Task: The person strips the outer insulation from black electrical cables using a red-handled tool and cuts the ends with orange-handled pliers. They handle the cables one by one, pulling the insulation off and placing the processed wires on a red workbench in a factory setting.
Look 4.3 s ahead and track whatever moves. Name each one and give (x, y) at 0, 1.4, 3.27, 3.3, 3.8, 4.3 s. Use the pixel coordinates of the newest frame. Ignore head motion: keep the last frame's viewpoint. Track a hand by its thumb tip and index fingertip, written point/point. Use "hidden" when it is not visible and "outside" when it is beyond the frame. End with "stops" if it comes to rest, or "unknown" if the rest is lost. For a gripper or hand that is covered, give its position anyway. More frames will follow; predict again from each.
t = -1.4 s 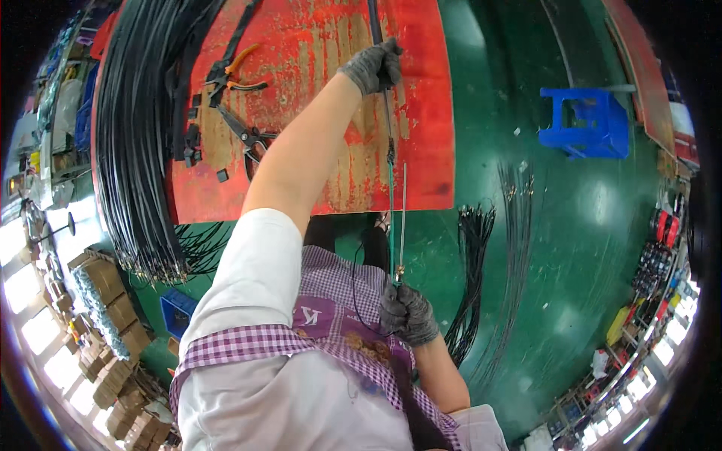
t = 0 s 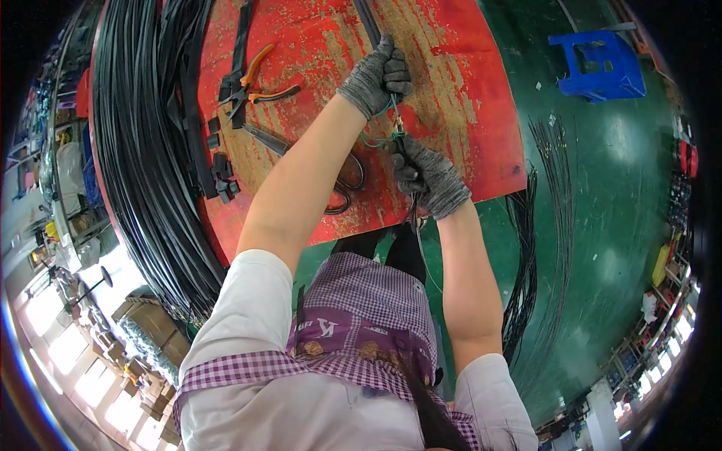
long black cable sleeve: (368, 20) (348, 0) (375, 22) (375, 22) (364, 4) (369, 14)
bunch of thin black wires: (414, 197) (389, 183) (414, 190) (414, 190) (401, 180) (406, 86)
left hand: (384, 35)/(390, 59) (368, 14)/(373, 36) (391, 93)/(394, 85) (389, 82)/(392, 74) (376, 48)/(368, 40) (385, 68)/(381, 61)
right hand: (409, 139)/(391, 149) (385, 107)/(376, 121) (422, 114)/(410, 127) (424, 108)/(415, 126) (409, 82)/(404, 106) (391, 97)/(392, 110)

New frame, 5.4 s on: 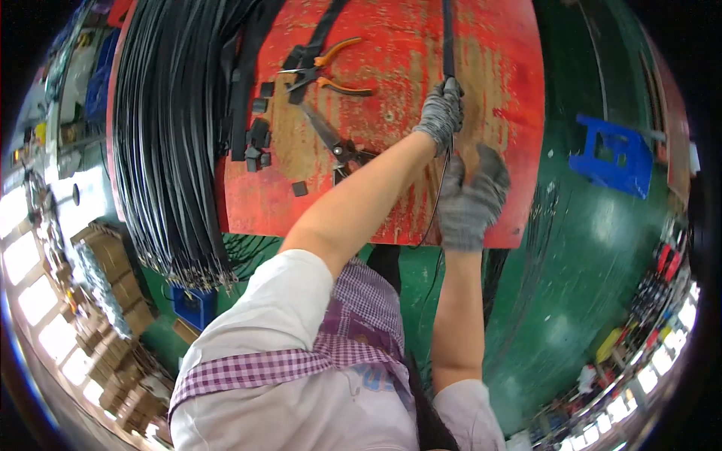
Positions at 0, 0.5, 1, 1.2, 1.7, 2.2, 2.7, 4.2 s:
long black cable sleeve: (448, 47) (457, 40) (472, 53) (470, 67) (472, 85) (474, 157) (477, 173) (483, 21)
bunch of thin black wires: (442, 180) (464, 162) (462, 189) (459, 188) (449, 231) (443, 251) (429, 255) (420, 243)
orange-handled pliers: (323, 72) (335, 69) (516, 196) (477, 199) (475, 196) (459, 262) (461, 251) (444, 210)
left hand: (462, 76)/(467, 91) (469, 96)/(471, 88) (475, 124)/(482, 104) (471, 141)/(478, 115) (473, 180)/(477, 150) (434, 270)/(436, 261) (419, 274)/(412, 249) (425, 279)/(427, 273)
right hand: (459, 154)/(471, 141) (352, 113)/(352, 94) (503, 223)/(490, 197) (489, 220)/(463, 196) (472, 209)/(462, 204) (454, 270)/(452, 267) (455, 254)/(452, 255) (439, 212)/(438, 220)

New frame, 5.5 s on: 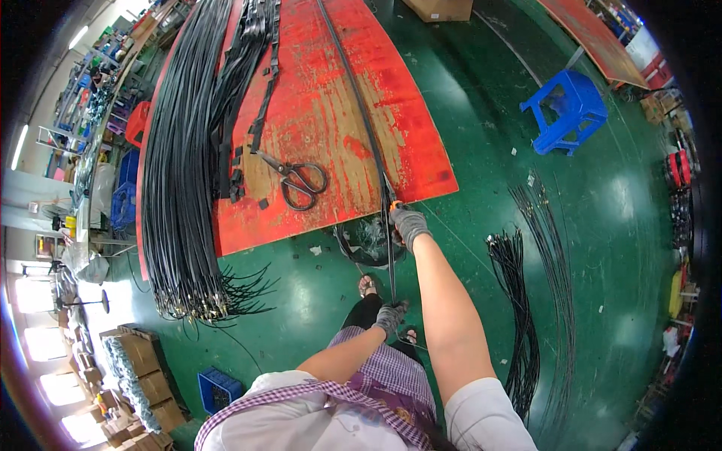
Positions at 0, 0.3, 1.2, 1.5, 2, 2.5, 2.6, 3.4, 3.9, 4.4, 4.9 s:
long black cable sleeve: (358, 92) (368, 111) (362, 113) (367, 113) (364, 118) (357, 89) (355, 84) (351, 79) (358, 85) (358, 81) (356, 77)
bunch of thin black wires: (391, 276) (388, 269) (387, 279) (396, 257) (383, 278) (391, 242) (392, 252) (386, 243) (386, 270) (383, 252) (383, 266)
left hand: (403, 313)/(405, 305) (398, 289)/(399, 286) (384, 297)/(392, 296) (408, 277)/(409, 275) (389, 300)/(388, 301) (396, 258)/(396, 255) (401, 272)/(402, 269) (386, 268)/(392, 260) (389, 311)/(388, 309) (391, 274)/(391, 272) (378, 293)/(374, 285)

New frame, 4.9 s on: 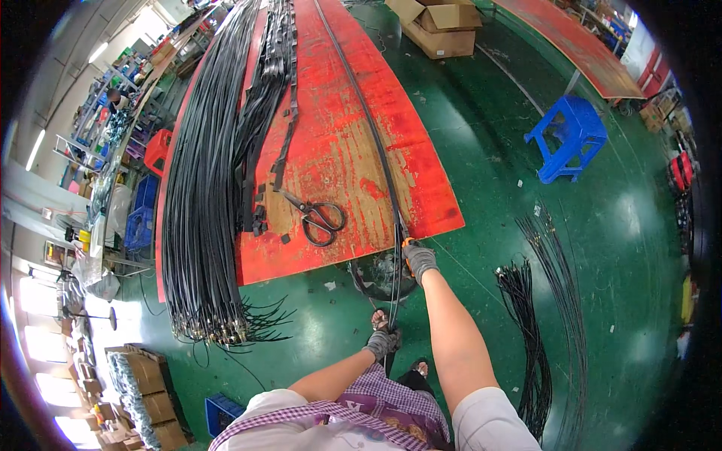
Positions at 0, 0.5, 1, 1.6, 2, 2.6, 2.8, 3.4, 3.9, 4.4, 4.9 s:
long black cable sleeve: (370, 117) (371, 113) (381, 149) (381, 154) (382, 146) (358, 119) (350, 109) (356, 126) stops
bunch of thin black wires: (395, 298) (393, 272) (393, 285) (396, 268) (402, 263) (398, 246) (387, 250) (401, 257) (394, 240) (398, 243) (397, 234)
orange-handled pliers: (406, 241) (408, 238) (405, 240) (407, 241) (410, 236) (391, 206) (392, 207) (399, 198) (402, 185) (404, 193) (402, 185)
left hand: (390, 323)/(386, 316) (400, 292)/(401, 290) (397, 305)/(400, 301) (392, 282)/(392, 278) (386, 231)/(383, 227) (381, 183)/(384, 191) (378, 189)/(378, 202) (394, 197)/(398, 203) (392, 181)/(396, 187) (399, 186)/(399, 190) (395, 183)/(398, 180)
right hand: (406, 248)/(406, 255) (404, 248)/(408, 251) (402, 247)/(407, 252) (403, 243)/(408, 252) (407, 237)/(406, 248) (387, 215)/(386, 219) (386, 218)/(390, 222) (403, 205)/(396, 210) (412, 188)/(401, 197) (409, 202)/(402, 207) (411, 190)/(397, 199)

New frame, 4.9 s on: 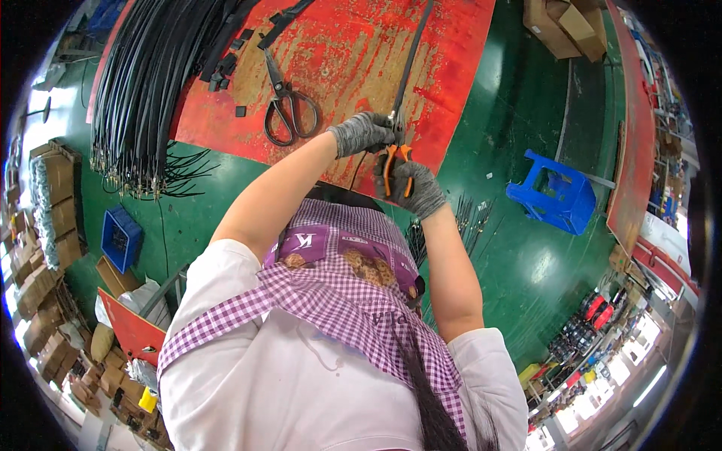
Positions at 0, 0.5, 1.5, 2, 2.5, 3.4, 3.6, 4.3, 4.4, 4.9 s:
long black cable sleeve: (410, 59) (416, 59) (421, 47) (420, 47) (423, 46) outside outside outside (453, 1) outside
orange-handled pliers: (398, 154) (411, 152) (406, 128) (390, 145) (398, 144) (389, 140) (392, 137) (387, 130) (398, 139) (387, 134)
left hand: (394, 141)/(398, 137) (389, 141)/(392, 136) (389, 107)/(391, 117) (381, 104)/(379, 112) (382, 142)/(387, 130) (371, 122)/(376, 126) (377, 122)/(385, 127) (369, 122)/(367, 121) (393, 121)/(386, 125) (381, 119)/(378, 118)
right hand: (403, 170)/(382, 160) (419, 170)/(397, 154) (410, 149)/(389, 136) (379, 155)/(375, 156) (393, 156)/(388, 154) (376, 148)/(381, 146) (380, 145)/(385, 147) (377, 139)/(376, 142) (386, 148)/(385, 149) (378, 148)/(376, 147)

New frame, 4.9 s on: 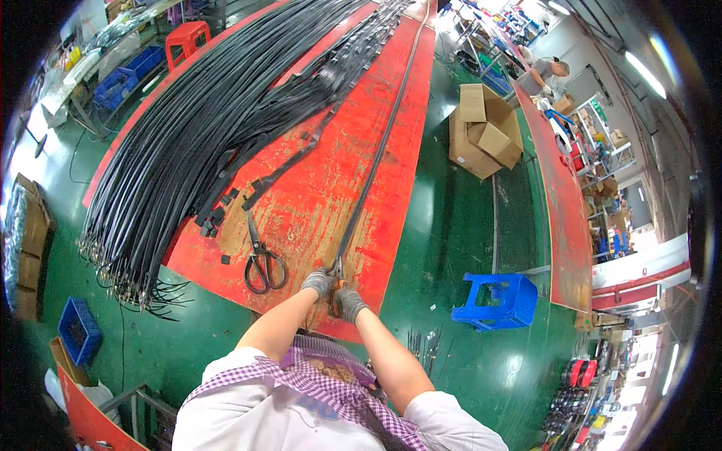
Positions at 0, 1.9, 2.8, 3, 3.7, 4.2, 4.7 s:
long black cable sleeve: (377, 160) (359, 194) (344, 227) (339, 234) (337, 232) (335, 228) (354, 192)
bunch of thin black wires: (312, 313) (330, 294) (307, 335) (304, 344) (304, 322) (301, 319) (307, 313)
orange-handled pliers: (338, 284) (317, 235) stops
large black scissors: (258, 250) (260, 252) (310, 314) (310, 313) (325, 360) (306, 367) (301, 364)
left hand: (333, 273)/(330, 271) (305, 338)/(311, 334) (296, 356)/(302, 353) (298, 361)/(303, 361) (288, 356)/(292, 355) (280, 352)/(284, 354) (279, 355)/(283, 355)
right hand: (331, 296)/(330, 295) (263, 274)/(273, 252) (312, 314)/(310, 326) (313, 312)/(310, 324) (328, 361)/(330, 360) (311, 372)/(314, 368) (309, 367)/(307, 366)

